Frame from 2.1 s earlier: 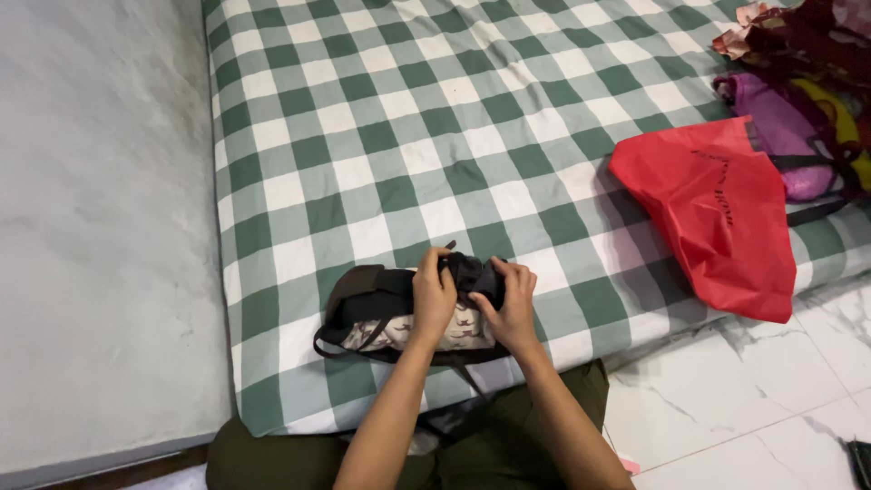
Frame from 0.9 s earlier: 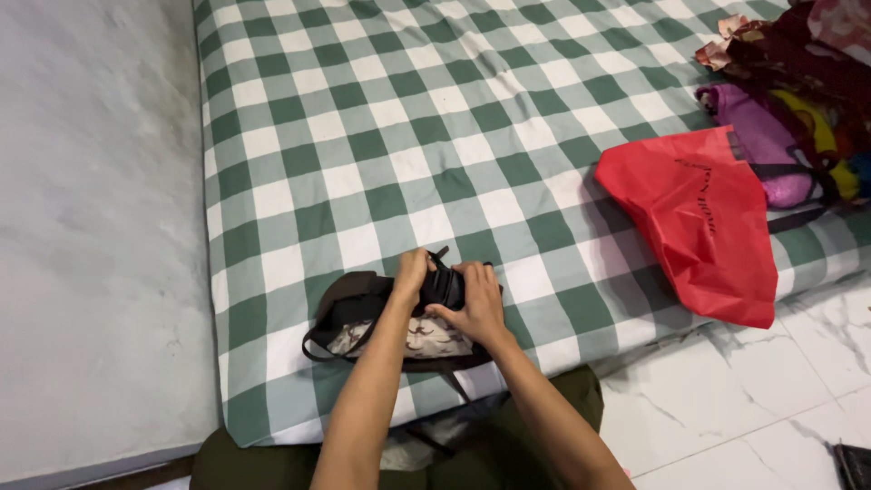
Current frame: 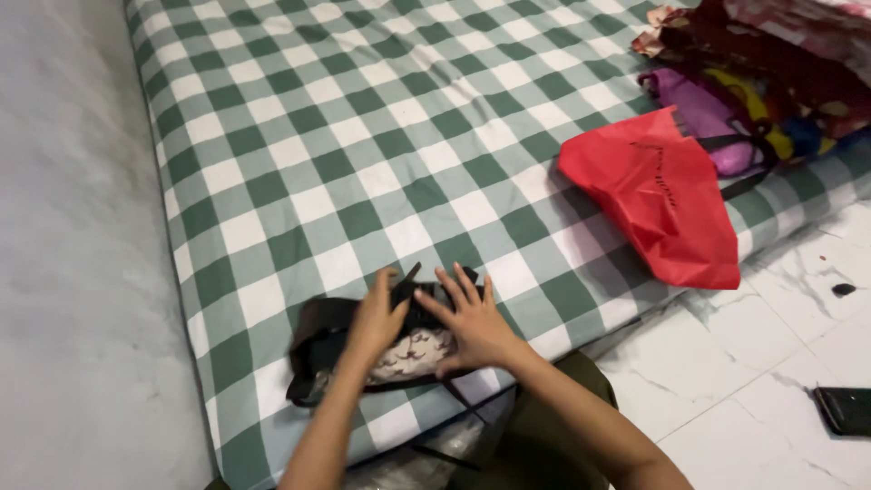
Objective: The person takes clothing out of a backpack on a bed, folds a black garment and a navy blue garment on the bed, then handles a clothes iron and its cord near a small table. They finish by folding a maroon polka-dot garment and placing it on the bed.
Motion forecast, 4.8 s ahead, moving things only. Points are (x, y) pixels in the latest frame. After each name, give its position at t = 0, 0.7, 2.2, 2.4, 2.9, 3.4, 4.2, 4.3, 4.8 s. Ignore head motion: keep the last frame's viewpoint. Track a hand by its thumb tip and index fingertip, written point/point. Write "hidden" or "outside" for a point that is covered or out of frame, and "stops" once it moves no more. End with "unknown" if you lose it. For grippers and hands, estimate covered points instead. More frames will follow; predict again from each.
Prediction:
rolled dark backpack with patterned panel: (391, 340) (384, 332) (411, 375) (452, 342) (457, 299) (415, 332) (418, 273) (429, 294) hidden
red tote bag: (657, 193) (656, 192) (192, 275) (164, 267) (163, 254) (168, 252) (392, 265) (416, 262) (368, 278)
left hand: (404, 299)/(394, 278) (347, 332)/(326, 308) (313, 270)/(313, 256) (258, 280)/(262, 269) (236, 308)/(234, 292) (188, 276)/(186, 254) (356, 326)/(364, 277) (387, 324)/(399, 283) (373, 374)/(372, 331)
right hand: (444, 376)/(419, 295) (622, 241)/(638, 206) (426, 376)/(399, 335) (467, 332)/(456, 294) (517, 296)/(506, 298) (454, 293)/(443, 293) (407, 238)/(414, 216) (394, 246)/(402, 223) (369, 268)/(376, 243)

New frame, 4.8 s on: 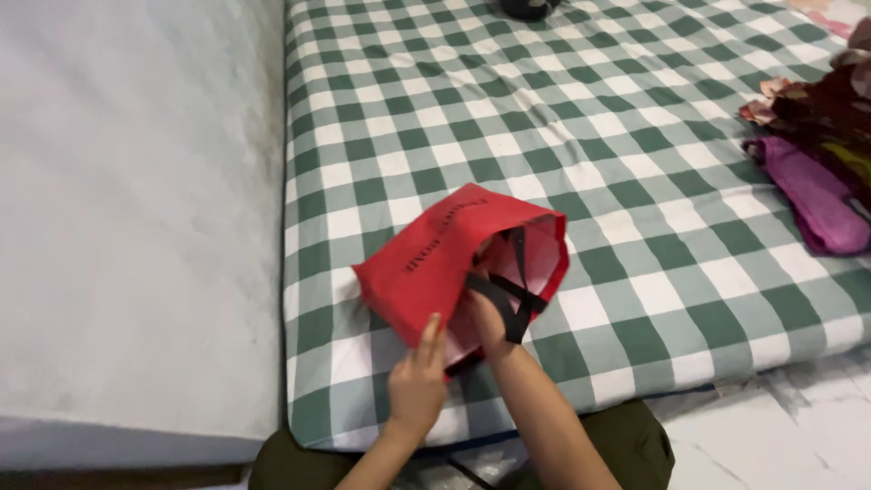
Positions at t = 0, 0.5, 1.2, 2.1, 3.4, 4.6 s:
red tote bag: (456, 265) (445, 286) (479, 301) outside outside outside
left hand: (431, 365)/(439, 325) (484, 346)/(497, 319) (567, 399)/(573, 385) outside outside outside
right hand: (440, 272)/(450, 251) (526, 366)/(526, 347) (593, 378)/(593, 380) outside unknown

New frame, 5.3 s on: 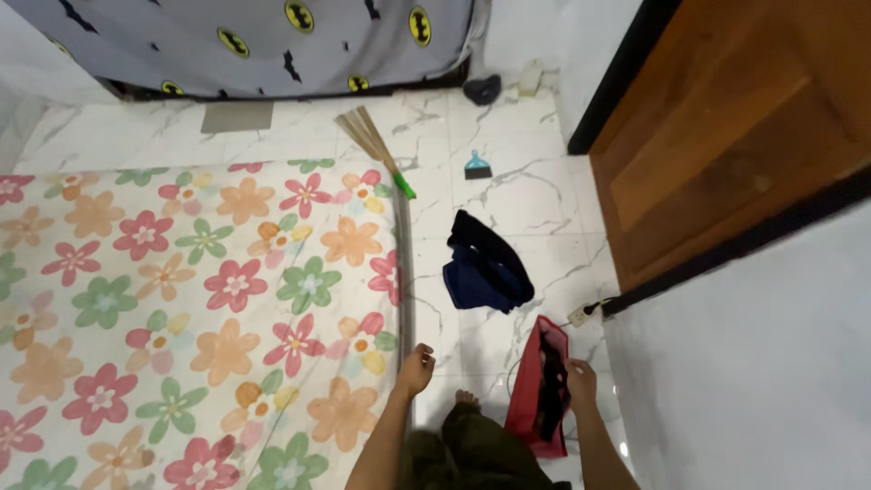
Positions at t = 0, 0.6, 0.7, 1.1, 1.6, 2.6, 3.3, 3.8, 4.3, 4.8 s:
red tote bag: (540, 391) (520, 321) (524, 317) (536, 336) (580, 377) (580, 377) hidden hidden hidden hidden
black long-sleeve shirt with white trim: (493, 250) (493, 250) (493, 250) (493, 250) (478, 315) (375, 310) (378, 296) (373, 246) (333, 349) (369, 405)
left hand: (436, 356)/(433, 347) (413, 324)/(411, 318) (410, 318)/(409, 313) (388, 335)/(384, 330) (374, 386)/(354, 375) (320, 329)/(327, 322) (303, 331)/(273, 323) (381, 324)/(356, 298) (238, 405)/(228, 397) (311, 415)/(285, 414)
right hand: (564, 355)/(562, 354) (545, 291)/(548, 295) (544, 286)/(546, 294) (526, 306)/(539, 306) (469, 348)/(476, 341) (402, 307)/(398, 300) (380, 250)/(378, 246) (385, 202)/(387, 200) (406, 363)/(397, 363) (348, 366)/(341, 363)

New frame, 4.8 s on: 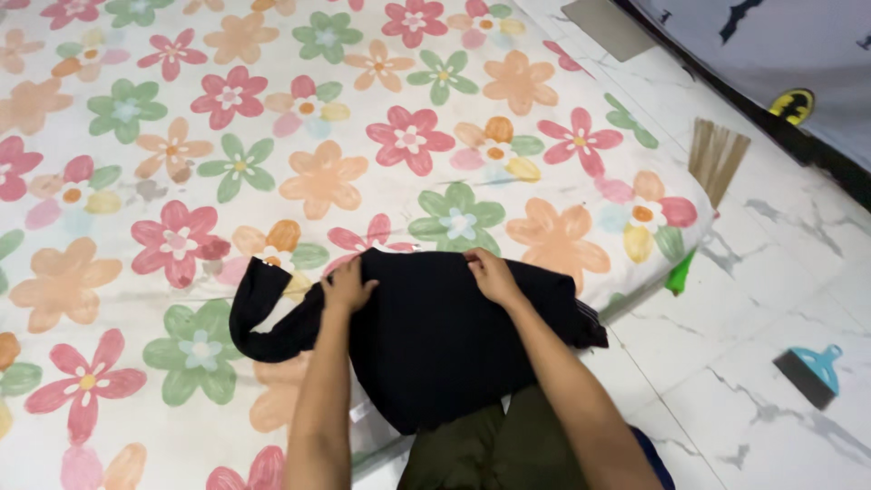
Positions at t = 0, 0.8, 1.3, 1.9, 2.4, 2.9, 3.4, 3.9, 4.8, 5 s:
black long-sleeve shirt with white trim: (435, 333) (479, 345) (495, 298) (532, 260) (553, 265) (601, 177) (691, 187) (610, 169) (474, 297) (465, 302)
left hand: (378, 282)/(356, 255) (424, 268)/(421, 256) (403, 198)/(395, 193) (394, 158)/(379, 153) (528, 119)/(508, 81) (534, 224)/(496, 180) (541, 295)/(543, 280) (364, 166)/(356, 165) (408, 246)/(377, 216) (483, 303)/(480, 264)
right hand: (467, 267)/(464, 256) (450, 282)/(460, 272) (609, 193)/(607, 191) (673, 177)/(696, 128) (526, 185)/(546, 93) (625, 20)/(631, 8) outside (739, 36)/(741, 19) (524, 431)/(518, 421) (517, 448)/(511, 436)

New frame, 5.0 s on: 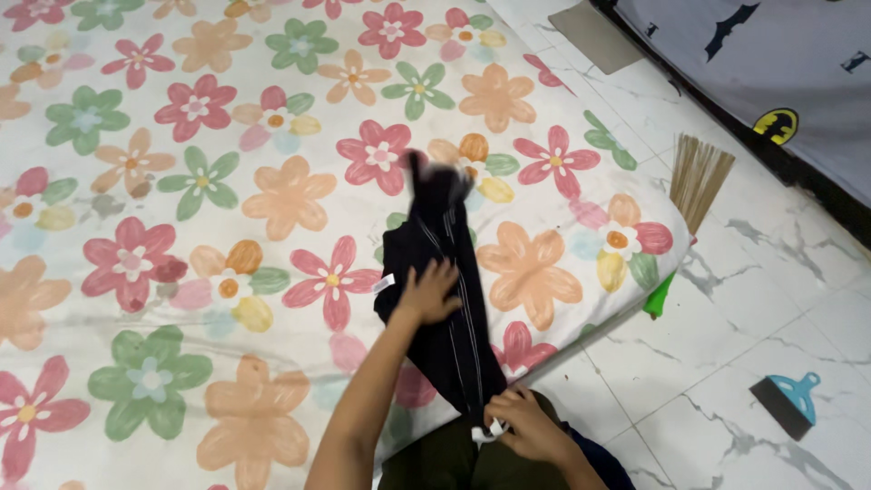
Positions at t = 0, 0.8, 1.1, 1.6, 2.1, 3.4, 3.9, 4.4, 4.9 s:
black long-sleeve shirt with white trim: (438, 306) (390, 267) (384, 314) (413, 269) (401, 239) stops
navy blue shirt: (606, 463) (606, 463) (606, 463) (606, 463) (561, 423) (650, 292) (647, 236) (749, 273) (718, 334)
left hand: (462, 301)/(457, 264) (393, 325)/(398, 320) (381, 307)/(410, 310) (391, 301)/(395, 303) (405, 298)/(367, 287) (516, 115)/(534, 121) (580, 68)/(640, 72) (565, 133)/(570, 134) (645, 236)/(650, 210)
right hand: (498, 439)/(492, 428) (440, 322)/(400, 298) (457, 366)/(434, 353) (427, 294)/(433, 262) (544, 414)/(566, 399) outside/(843, 242) (596, 260)/(583, 257) outside (833, 205)/(834, 181)

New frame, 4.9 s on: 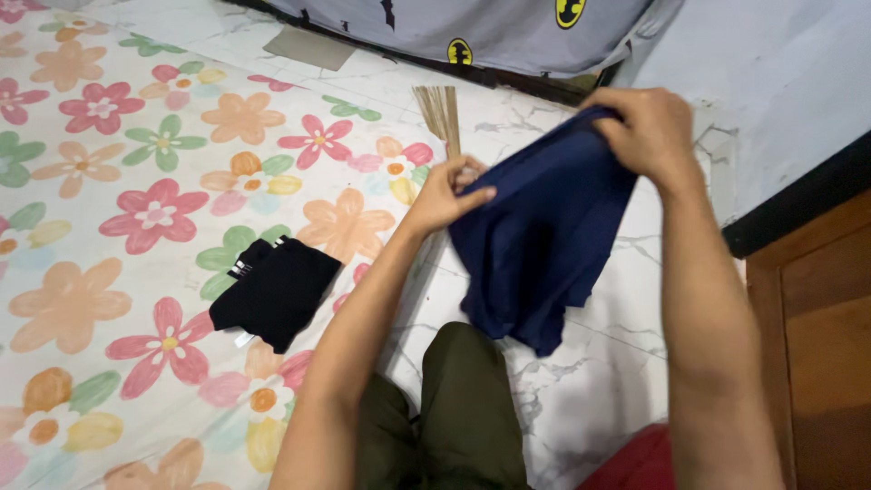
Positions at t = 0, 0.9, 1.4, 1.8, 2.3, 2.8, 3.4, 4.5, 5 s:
navy blue shirt: (542, 231) (600, 196) (446, 234) (416, 322) (468, 309) (482, 261) (499, 319) (348, 327) (335, 340)
left hand: (493, 195)/(489, 174) (414, 194)/(399, 197) (270, 277)/(271, 282) (273, 350)/(278, 348) (506, 440)/(515, 409) (516, 271)/(489, 253) (563, 408)/(544, 399) (418, 263)/(393, 233) (108, 320)/(111, 324)
right hand: (593, 120)/(585, 104) (803, 60)/(817, 42) (511, 13)/outside (386, 283)/(381, 289) (424, 334)/(417, 327) (455, 299)/(446, 290) (461, 271)/(450, 262) (407, 239)/(390, 185) (445, 318)/(450, 298)

